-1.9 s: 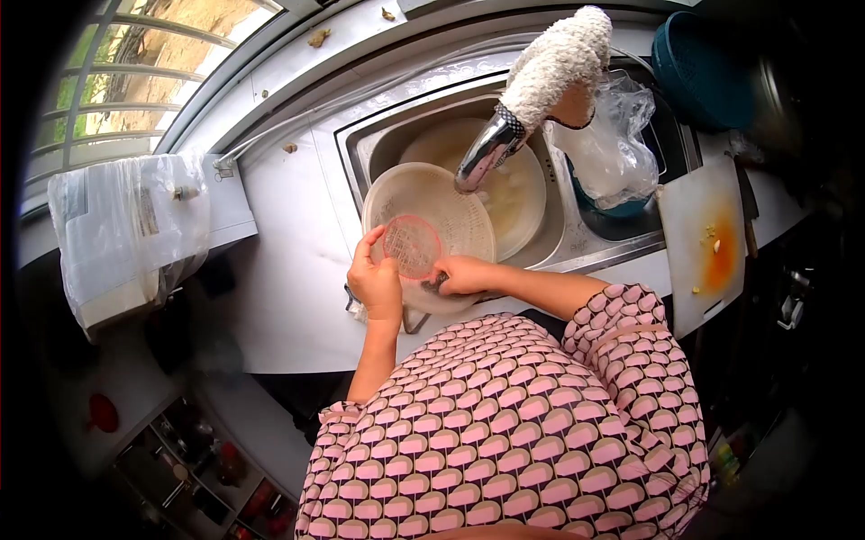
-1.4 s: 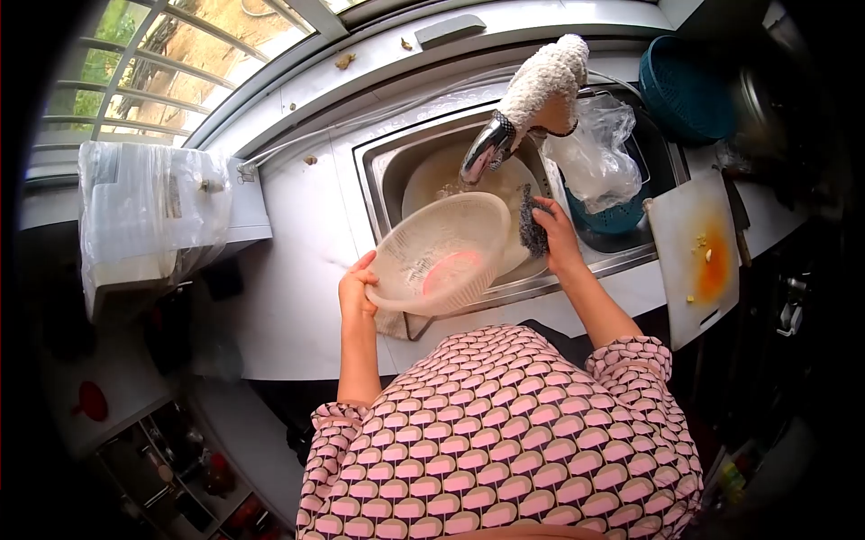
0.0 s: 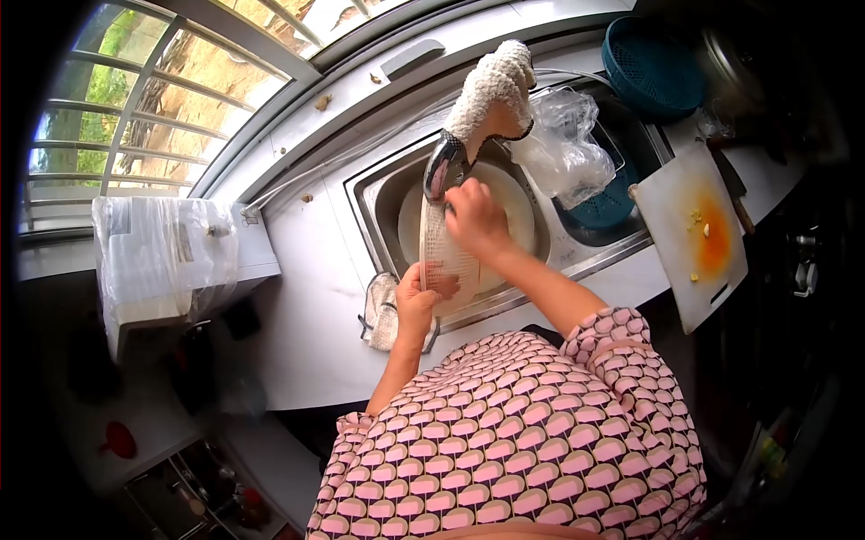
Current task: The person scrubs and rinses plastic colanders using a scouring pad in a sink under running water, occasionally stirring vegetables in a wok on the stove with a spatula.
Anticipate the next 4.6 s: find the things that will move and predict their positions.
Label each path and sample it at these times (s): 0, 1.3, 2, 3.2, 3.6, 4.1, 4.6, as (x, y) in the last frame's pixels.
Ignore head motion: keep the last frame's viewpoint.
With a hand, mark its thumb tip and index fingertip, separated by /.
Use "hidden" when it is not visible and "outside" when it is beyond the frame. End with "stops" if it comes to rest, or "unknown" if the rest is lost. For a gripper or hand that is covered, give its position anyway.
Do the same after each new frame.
white plastic colander with pink base ring: (447, 251) (445, 256) (447, 238) (420, 255) stops
dark steel scouring pad: hidden hidden hidden (430, 217) (433, 242) (456, 246) (446, 248)
left hand: (435, 297)/(439, 266) (435, 297)/(435, 275) (431, 288)/(431, 266) (413, 298)/(398, 274) stops
right hand: (448, 213)/(450, 201) (429, 211)/(433, 197) (421, 240)/(422, 224) (430, 222)/(434, 211) (434, 249)/(431, 233) (457, 251)/(456, 242) (444, 256)/(445, 244)

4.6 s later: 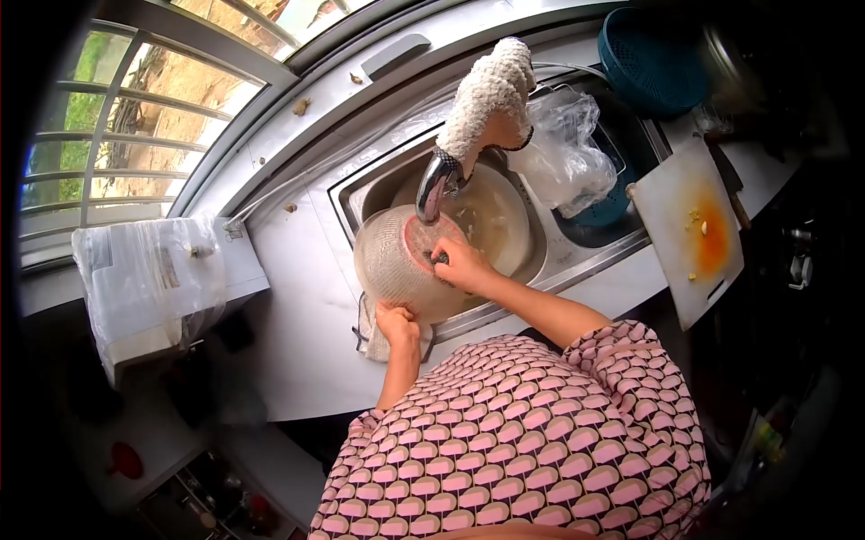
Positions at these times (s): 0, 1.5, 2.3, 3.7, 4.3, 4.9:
white plastic colander with pink base ring: (411, 262) (429, 234) (448, 241) (434, 257) (451, 250) (443, 259)
dark steel scouring pad: (439, 258) hidden hidden (406, 182) (404, 188) (402, 195)
left hand: (407, 313)/(391, 290) (413, 287)/(407, 264) (434, 293)/(433, 271) (422, 314)/(420, 280) (423, 269)/(420, 248) (404, 265)/(402, 241)
right hand: (438, 267)/(439, 254) (413, 281)/(405, 270) (420, 184)/(421, 169) (405, 192)/(406, 181) (424, 180)/(427, 170) (405, 205)/(403, 193)

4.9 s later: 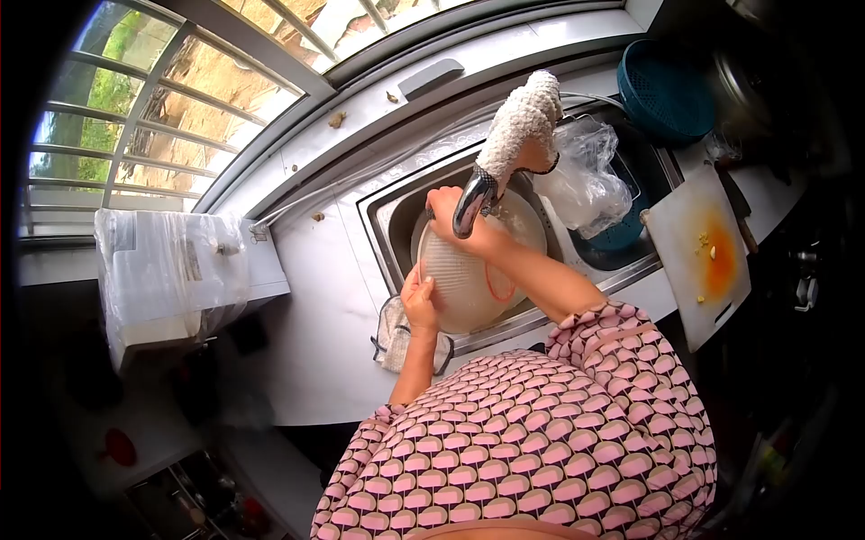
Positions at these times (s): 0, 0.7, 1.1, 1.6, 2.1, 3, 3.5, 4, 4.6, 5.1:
white plastic colander with pink base ring: (466, 274) (471, 277) (468, 268) (466, 270) (459, 281) (457, 261) (469, 264) (476, 261) (474, 249) (420, 272)
dark steel scouring pad: (431, 211) hidden hidden hidden (430, 226) (477, 211) (438, 237) (447, 253) (450, 267) (497, 225)
left hand: (429, 277)/(428, 255) (427, 267)/(433, 266) (434, 287)/(428, 268) (435, 302)/(428, 284) (440, 280)/(436, 259) (431, 268)/(430, 258) (439, 269)/(439, 260) (437, 269)/(441, 259) (455, 271)/(450, 279) (386, 289)/(384, 301)
right hand: (434, 220)/(432, 209) (417, 253)/(418, 245) (452, 206)/(454, 191) (455, 198)/(456, 196) (432, 236)/(434, 220) (472, 223)/(475, 211) (442, 243)/(443, 227) (451, 262)/(450, 240) (453, 263)/(456, 245) (490, 237)/(496, 224)

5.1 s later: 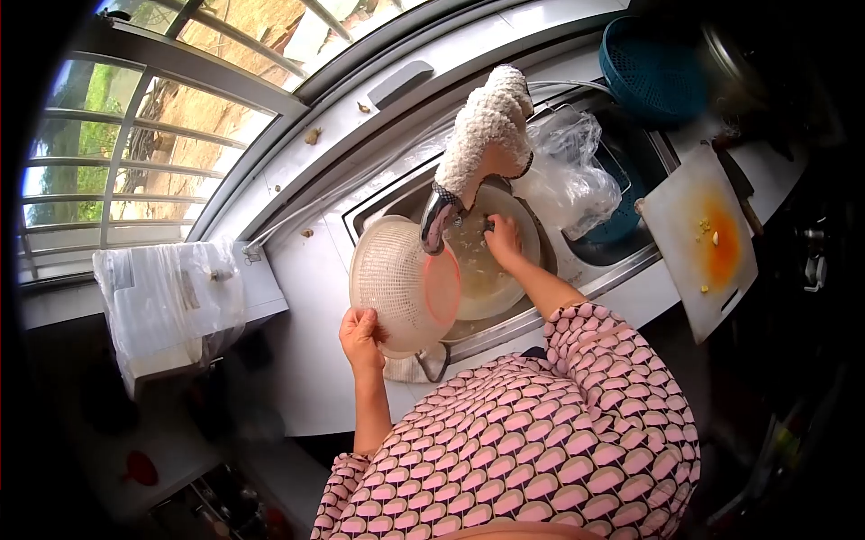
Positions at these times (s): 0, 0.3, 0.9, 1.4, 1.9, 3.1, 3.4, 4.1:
white plastic colander with pink base ring: (404, 286) (424, 286) (445, 272) (435, 281) (434, 282) (431, 279) (422, 286) (439, 258)
dark steel scouring pad: (488, 225) (476, 238) (435, 282) hidden hidden (497, 256) (478, 264) (422, 285)
left hand: (372, 306)/(371, 318) (380, 305)/(385, 302) (408, 287)/(412, 286) (401, 294)/(406, 302) (403, 296)/(406, 304) (405, 298)/(407, 306) (397, 315)/(398, 319) (419, 286)/(419, 295)
right hand: (482, 238)/(487, 224) (481, 266)/(474, 252) (441, 290)/(431, 275) (461, 220)/(463, 215) (460, 217)/(462, 209) (499, 258)/(496, 246) (482, 265)/(475, 254) (436, 305)/(426, 293)

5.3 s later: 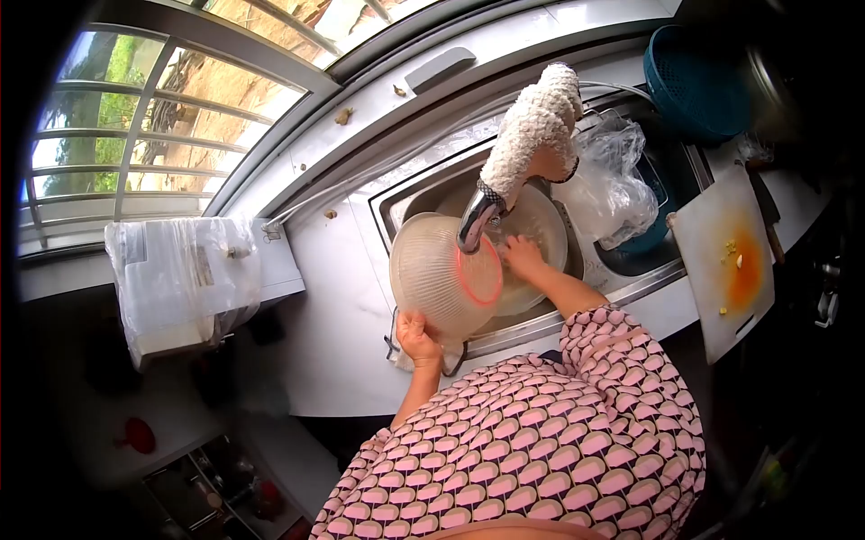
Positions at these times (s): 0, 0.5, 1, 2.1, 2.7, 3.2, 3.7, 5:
white plastic colander with pink base ring: (445, 277) (463, 276) (482, 273) (458, 268) (470, 280) (445, 269) (468, 266) (458, 280)
dark steel scouring pad: hidden (482, 253) (534, 255) (514, 218) (444, 194) (498, 239) (488, 231) hidden
left hand: (414, 310)/(415, 306) (437, 289)/(439, 285) (431, 289)/(444, 276) (415, 324)/(427, 305) (413, 276)/(423, 262) (413, 277)/(414, 282) (440, 283)/(439, 282) (402, 303)/(410, 295)
right hand: (510, 260)/(506, 253) (479, 259)/(477, 240) (533, 261)/(533, 244) (512, 202)/(516, 196) (449, 211)/(444, 183) (512, 252)/(506, 238) (482, 245)/(477, 230) (461, 294)/(468, 243)

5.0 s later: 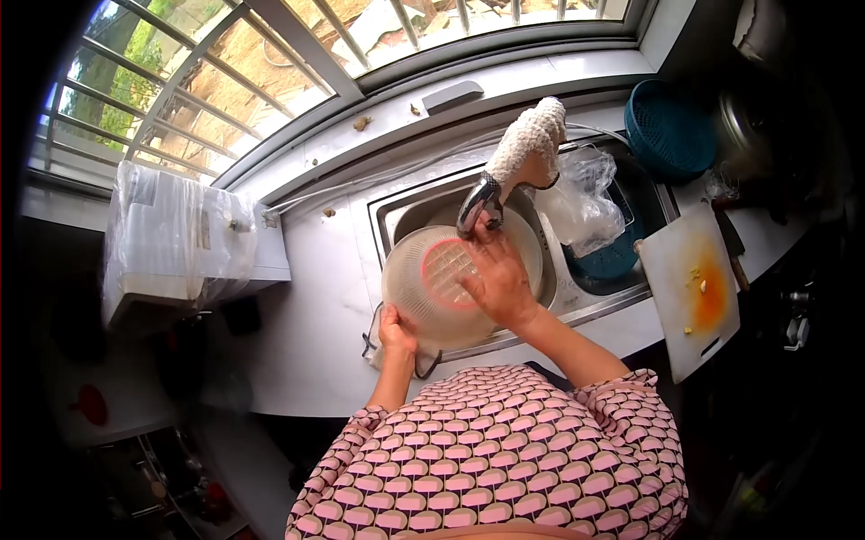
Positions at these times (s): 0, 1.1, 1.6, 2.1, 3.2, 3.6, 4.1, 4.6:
white plastic colander with pink base ring: (443, 286) (425, 285) (347, 282) (388, 252) (408, 278) (413, 296) (427, 296) (443, 287)
left hand: (388, 301)/(396, 295) (391, 299)/(395, 296) (325, 320)/(336, 327) (388, 306)/(383, 316) (394, 351)/(406, 340) (348, 341)/(348, 322) (403, 346)/(394, 317) (421, 342)/(396, 310)
right hand: (459, 273)/(471, 228) (417, 321)/(400, 285) (491, 283)/(476, 286) (504, 232)/(476, 240) (472, 286)/(468, 260) (476, 291)/(470, 271) (489, 289)/(493, 261) (468, 321)/(461, 296)

